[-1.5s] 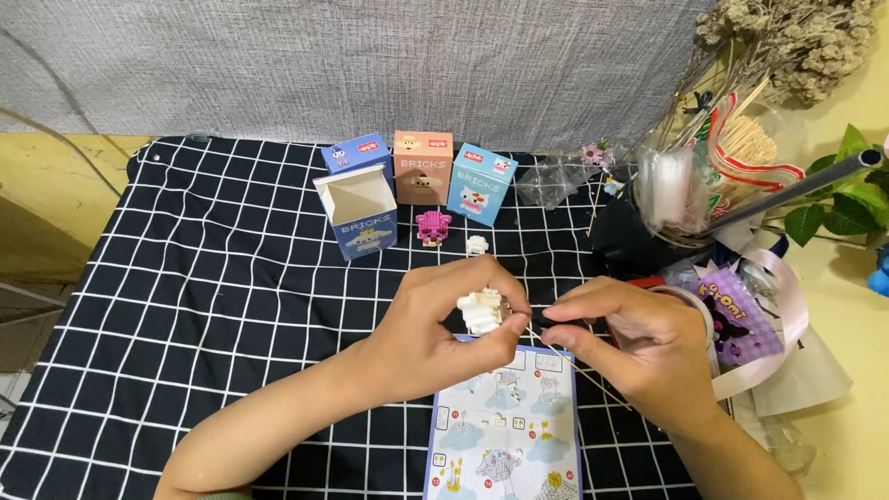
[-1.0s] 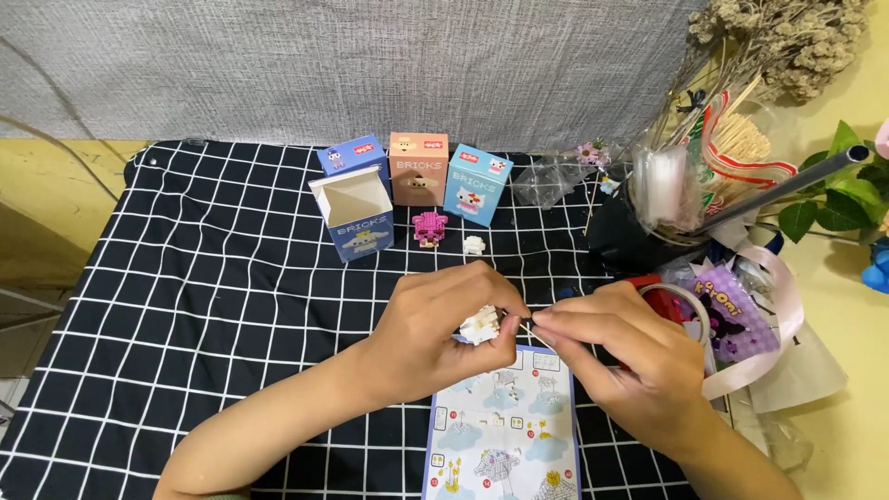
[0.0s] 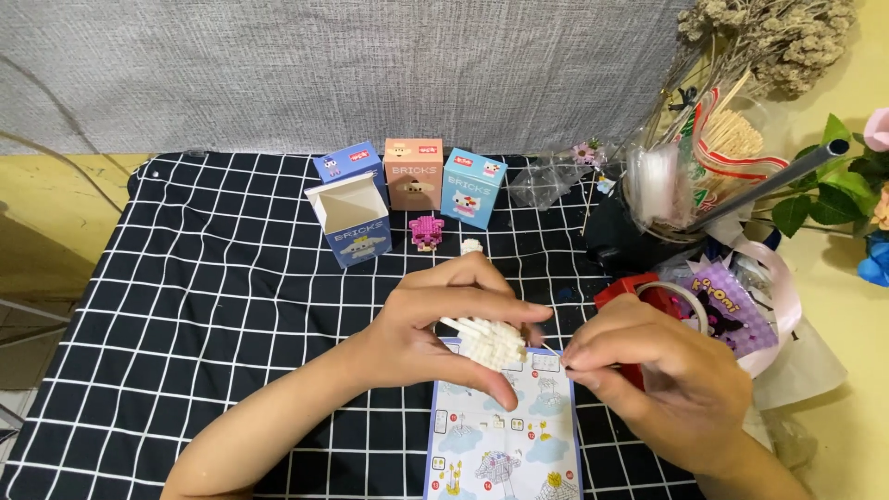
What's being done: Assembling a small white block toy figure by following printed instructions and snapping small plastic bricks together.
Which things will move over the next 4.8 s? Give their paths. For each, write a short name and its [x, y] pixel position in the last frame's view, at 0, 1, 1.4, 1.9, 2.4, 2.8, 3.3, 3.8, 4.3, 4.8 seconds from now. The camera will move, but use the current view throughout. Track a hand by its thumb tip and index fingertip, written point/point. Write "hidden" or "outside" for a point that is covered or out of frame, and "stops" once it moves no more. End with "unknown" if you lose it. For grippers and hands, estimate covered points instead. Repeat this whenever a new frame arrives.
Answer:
white brick figure: [489, 342] [510, 336] [510, 335] [512, 334] [519, 337] [517, 335] [519, 337] [524, 334] [515, 312] [472, 367]
small black brick separator tool: hidden hidden hidden hidden hidden [547, 351] [544, 357] [544, 349] [530, 325] [486, 367]
left hand: [512, 407]/[539, 313] [525, 365]/[513, 317] [520, 365]/[511, 311] [523, 365]/[512, 311] [531, 363]/[520, 319] [531, 359]/[518, 322] [530, 362]/[526, 326] [515, 359]/[535, 323] [527, 328]/[526, 298] [482, 391]/[487, 354]
right hand: [575, 368]/[577, 360] [619, 390]/[616, 367] [598, 376]/[604, 382] [595, 375]/[597, 371] [602, 383]/[588, 367] [570, 384]/[572, 359] [553, 377]/[569, 366] [559, 362]/[566, 357] [540, 340]/[544, 319] [488, 376]/[486, 376]

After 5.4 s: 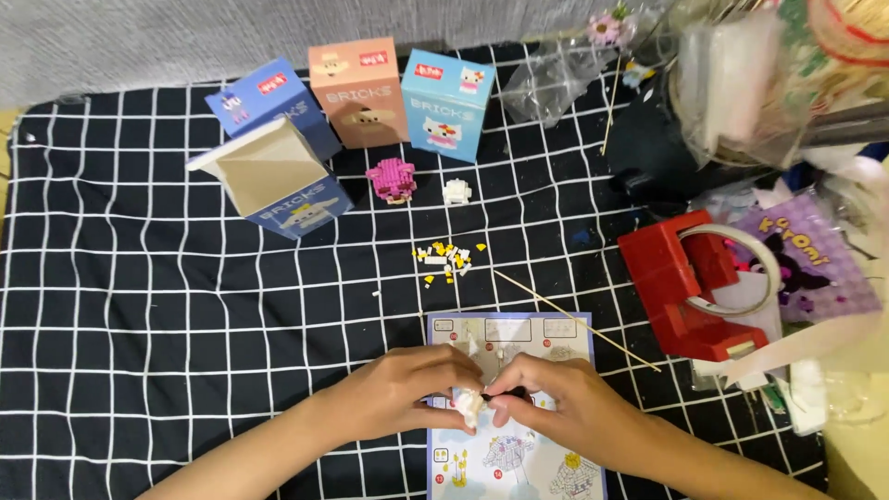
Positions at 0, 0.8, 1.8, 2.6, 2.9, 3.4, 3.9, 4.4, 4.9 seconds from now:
white brick figure: [468, 406] [469, 410] [479, 413] [489, 417] [483, 409] [485, 412] [493, 415] [484, 406] [489, 414]
left hand: [469, 433]/[483, 392] [463, 408]/[480, 393] [470, 417]/[473, 409] [474, 417]/[483, 404] [469, 404]/[483, 390] [464, 411]/[482, 398] [475, 415]/[489, 401] [466, 407]/[477, 390] [472, 407]/[482, 398]
right hand: [499, 405]/[490, 397] [513, 418]/[499, 410] [506, 421]/[503, 418] [506, 420]/[504, 414] [509, 427]/[495, 400] [514, 416]/[495, 410] [529, 421]/[500, 409] [510, 433]/[494, 406] [519, 440]/[501, 411]

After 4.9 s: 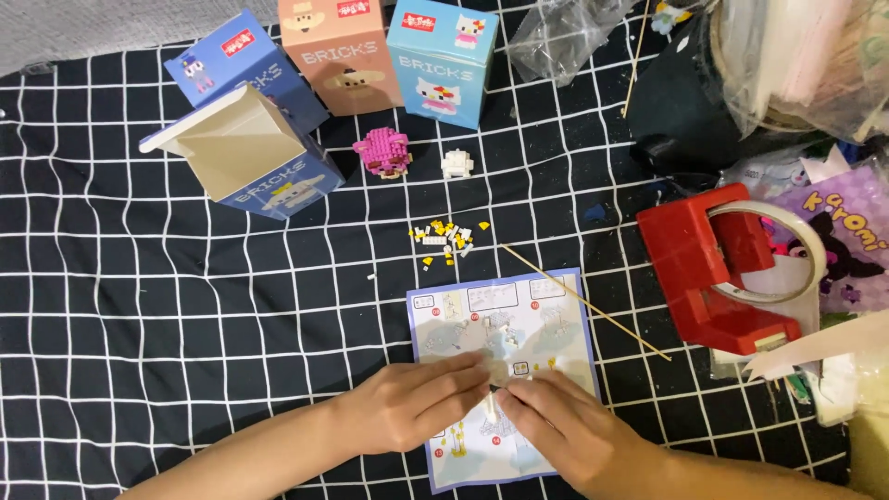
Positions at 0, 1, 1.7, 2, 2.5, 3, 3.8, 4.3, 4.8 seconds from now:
small black brick separator tool: [495, 389] [494, 383] [495, 386] [490, 381] [496, 384] [504, 401] [497, 389] [497, 381] [516, 371]
left hand: [472, 395]/[482, 386] [469, 400]/[483, 384] [476, 400]/[486, 387] [465, 394]/[474, 383] [462, 403]/[469, 393] [485, 435]/[497, 403] [481, 404]/[488, 396] [478, 397]/[486, 388] [462, 410]/[466, 403]
right hand: [521, 428]/[502, 398] [516, 420]/[501, 396] [525, 425]/[504, 398] [515, 422]/[501, 399] [520, 391]/[507, 384] [526, 408]/[511, 405] [524, 402]/[506, 396] [525, 419]/[500, 394] [538, 391]/[533, 373]

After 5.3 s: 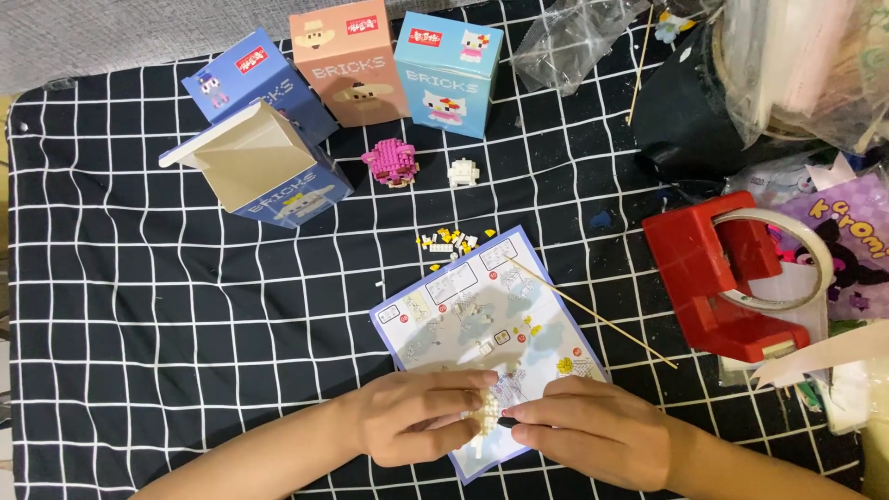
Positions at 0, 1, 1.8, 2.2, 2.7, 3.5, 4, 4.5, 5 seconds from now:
white brick figure: [486, 414] [481, 411] [498, 406] [497, 401] [495, 403] [494, 395] [487, 394] [488, 396] [481, 406]
small black brick separator tool: [508, 421] [508, 365] [520, 358] stops
left hand: [470, 424]/[470, 424] [451, 426]/[462, 422] [485, 444]/[489, 434] [480, 446]/[495, 436] [476, 446]/[500, 426] [478, 420]/[495, 416] [475, 414]/[494, 413] [472, 427]/[483, 416] [466, 413]/[489, 392]
right hand: [537, 448]/[519, 430] [525, 396]/[511, 387] [511, 418]/[509, 417] [509, 425]/[507, 418] [505, 423]/[508, 420] [506, 404]/[505, 404] [504, 398]/[501, 398] [506, 402]/[513, 402] [508, 415]/[497, 406]

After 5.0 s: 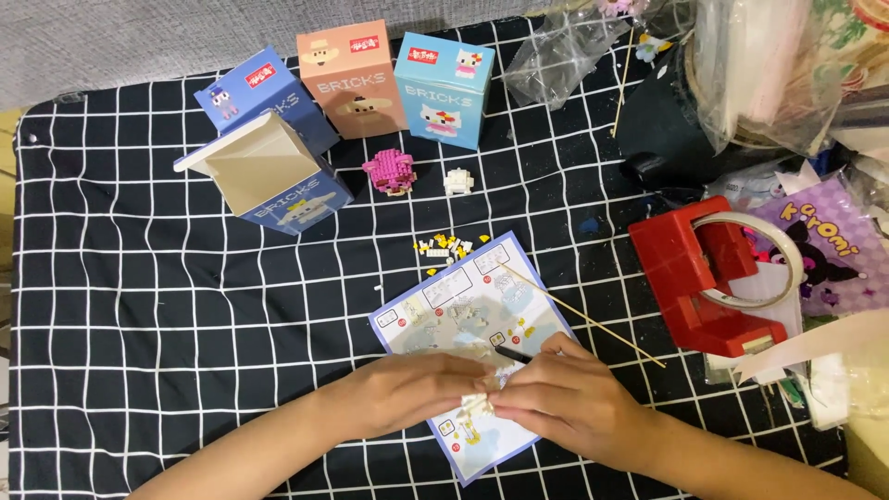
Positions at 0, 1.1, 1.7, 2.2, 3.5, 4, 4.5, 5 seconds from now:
white brick figure: [476, 401] [484, 388] [485, 401] [492, 484] [445, 377] [430, 374] stops
printed instruction sheet: [486, 357] [486, 357] [486, 357] [495, 382] [502, 402] stops
left hand: [462, 409]/[484, 387] [491, 415]/[493, 373] [489, 427]/[496, 388] outside/[511, 477] [445, 400]/[444, 360] [432, 398]/[433, 359] stops
right hand: [502, 410]/[492, 401] [496, 393]/[505, 387] [513, 385]/[515, 372] [522, 407]/[509, 341] [529, 360]/[516, 339] [540, 331]/[529, 311] [540, 329]/[529, 313] [519, 375]/[514, 372]

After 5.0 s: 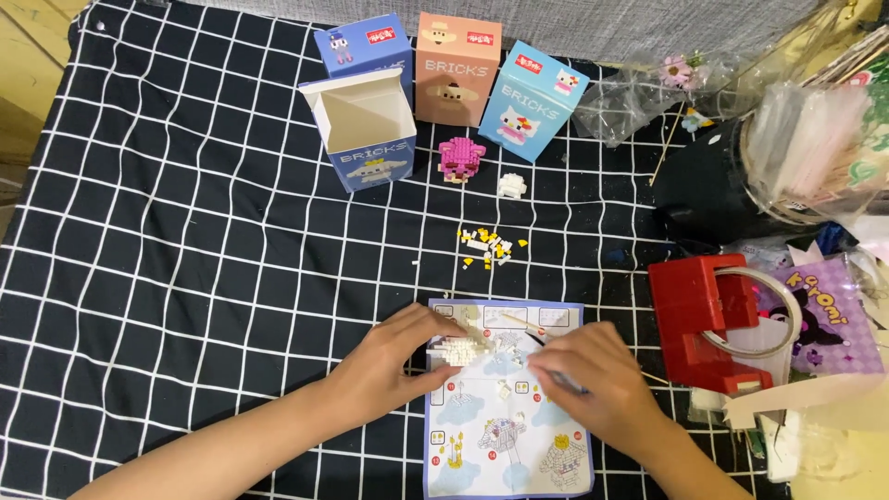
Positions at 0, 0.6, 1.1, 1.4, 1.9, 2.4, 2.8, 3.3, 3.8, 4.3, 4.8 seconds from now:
white brick figure: [458, 351] [460, 360] [471, 369] [471, 370] [472, 368] [471, 369] [473, 368] [473, 368] [480, 363] [474, 370] [471, 371]
tiny white brick piece: hidden hidden hidden hidden hidden hidden hidden [501, 340] [493, 399] [488, 394] [495, 375]
left hand: [457, 372]/[468, 337] [464, 381]/[474, 344] [475, 390]/[481, 353] [477, 390]/[484, 353] [474, 388]/[482, 353] [472, 389]/[486, 355] [468, 383]/[489, 352] [474, 388]/[490, 350] [488, 422]/[485, 387] [486, 414]/[482, 393] [483, 402]/[485, 356]
right hand: [533, 372]/[531, 367] [512, 396]/[504, 378] [500, 381]/[490, 369] [500, 377]/[492, 371] [500, 383]/[484, 377] [505, 389]/[503, 380] [517, 347]/[505, 327] [513, 345]/[505, 335] [501, 402]/[497, 391] [495, 412]/[495, 391] [498, 386]/[498, 377]

